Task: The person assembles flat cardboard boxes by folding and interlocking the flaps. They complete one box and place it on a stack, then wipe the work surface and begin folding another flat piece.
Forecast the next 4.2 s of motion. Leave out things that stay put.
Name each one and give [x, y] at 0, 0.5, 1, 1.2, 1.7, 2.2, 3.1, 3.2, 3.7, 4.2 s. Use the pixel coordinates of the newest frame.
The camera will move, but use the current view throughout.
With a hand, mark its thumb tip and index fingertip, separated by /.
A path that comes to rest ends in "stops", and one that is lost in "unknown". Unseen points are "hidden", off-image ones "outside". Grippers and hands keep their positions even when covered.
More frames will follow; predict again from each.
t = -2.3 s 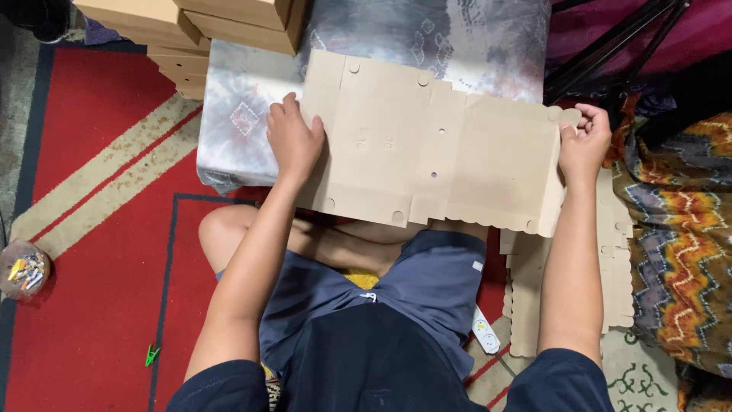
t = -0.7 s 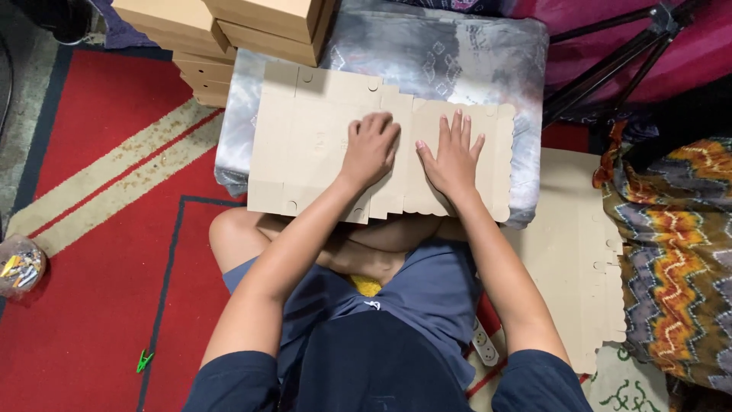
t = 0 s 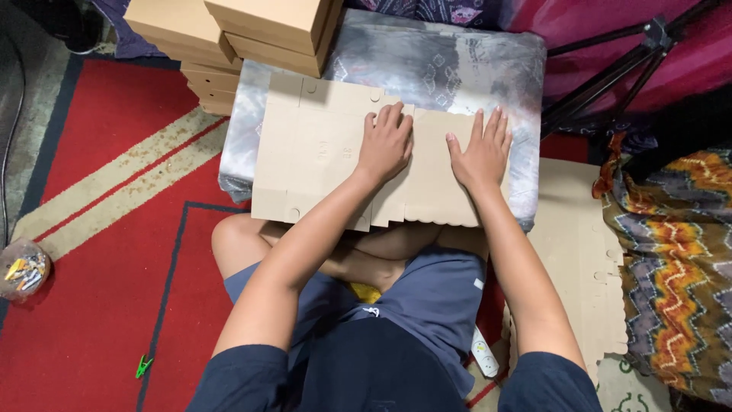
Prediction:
left hand: [407, 138]/[406, 123] [405, 136]/[407, 110] [408, 134]/[426, 111] [406, 137]/[426, 115] [409, 128]/[425, 114] [416, 130]/[423, 119] [444, 139]/[444, 136] [443, 140]/[439, 138] [454, 134]/[444, 130] [477, 140]/[488, 133]
right hand: [447, 134]/[481, 111] [450, 133]/[480, 114] [466, 137]/[487, 112] [463, 136]/[486, 113] [463, 135]/[482, 112] [480, 143]/[491, 117] [479, 144]/[478, 131] [477, 143]/[475, 133] [506, 146]/[520, 120] [512, 139]/[511, 135]

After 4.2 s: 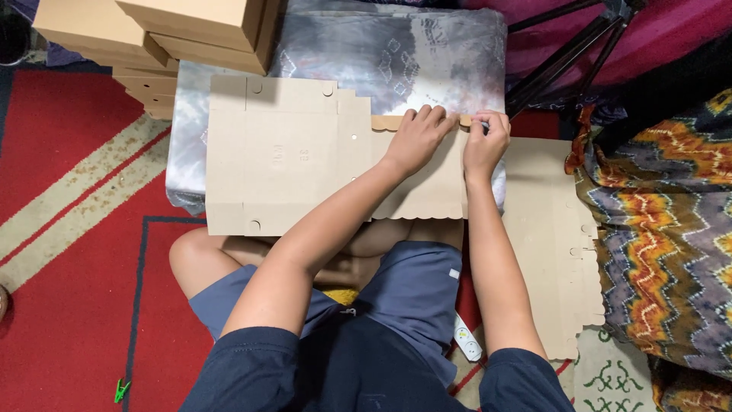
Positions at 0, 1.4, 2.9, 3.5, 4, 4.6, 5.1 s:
left hand: [441, 130]/[451, 121] [348, 116]/[354, 87] [349, 127]/[350, 125] [352, 141]/[366, 124] [368, 141]/[373, 128] [375, 147]/[382, 124] [410, 117]/[404, 112]
right hand: [476, 126]/[474, 122] [439, 130]/[443, 102] [440, 130]/[440, 103] [386, 144]/[382, 108] [382, 158]/[382, 135] [394, 150]/[416, 114] [481, 117]/[484, 92]

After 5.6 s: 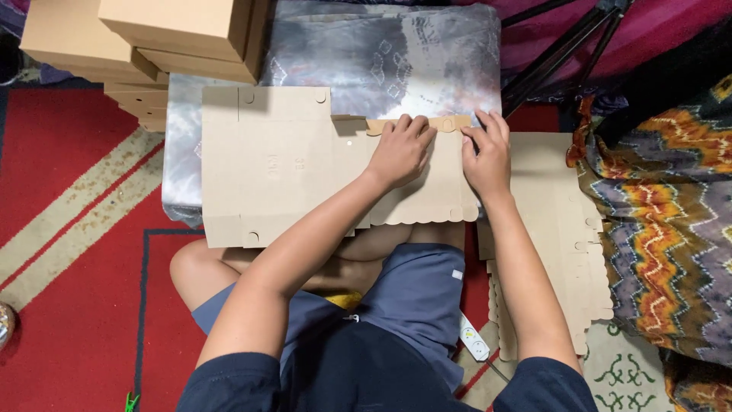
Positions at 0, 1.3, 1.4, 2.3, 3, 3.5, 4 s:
left hand: [425, 149]/[430, 136] [327, 140]/[327, 127] [330, 141]/[328, 133] [337, 155]/[339, 145] [362, 147]/[375, 134] [371, 144]/[374, 125] [373, 150]/[376, 122]
right hand: [466, 139]/[462, 129] [459, 128]/[458, 105] [441, 129]/[439, 116] [466, 124]/[468, 124] [436, 150]/[432, 134] [357, 132]/[370, 105] [358, 146]/[371, 109]

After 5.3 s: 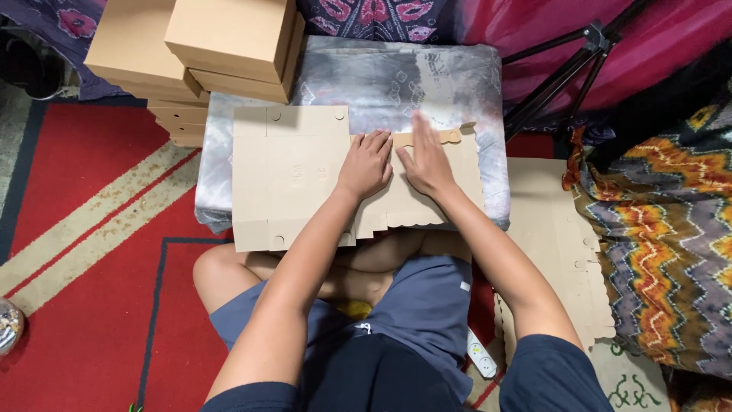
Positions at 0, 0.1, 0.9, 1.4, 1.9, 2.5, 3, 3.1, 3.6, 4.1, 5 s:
right hand: [392, 148]/[411, 116] [383, 152]/[394, 120] [397, 148]/[419, 115] [392, 154]/[407, 124] [382, 167]/[387, 131] [385, 158]/[396, 128] [391, 152]/[407, 122] [397, 146]/[421, 116] [393, 151]/[412, 120] [393, 152]/[414, 122] [384, 161]/[399, 126]

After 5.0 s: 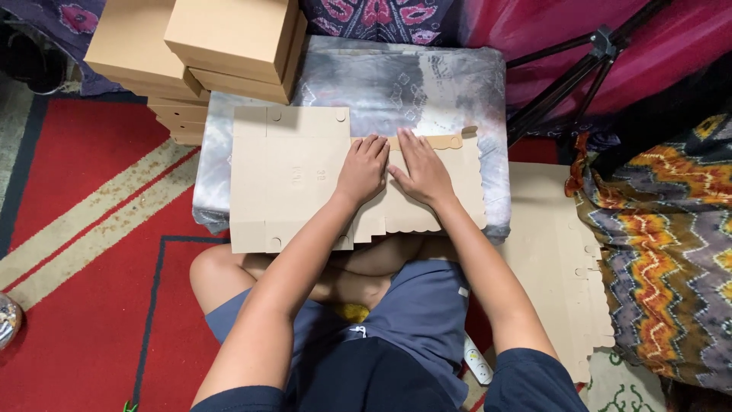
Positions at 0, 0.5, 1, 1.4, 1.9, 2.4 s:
left hand: [382, 165]/[388, 145] [383, 164]/[389, 144] [380, 167]/[388, 144] [380, 168]/[388, 144] [378, 168]/[387, 144] [438, 146]/[450, 128]
right hand: [385, 163]/[402, 128] [391, 160]/[410, 129] [396, 153]/[419, 126] [393, 159]/[408, 126] [415, 145]/[428, 115] [471, 149]/[469, 141]

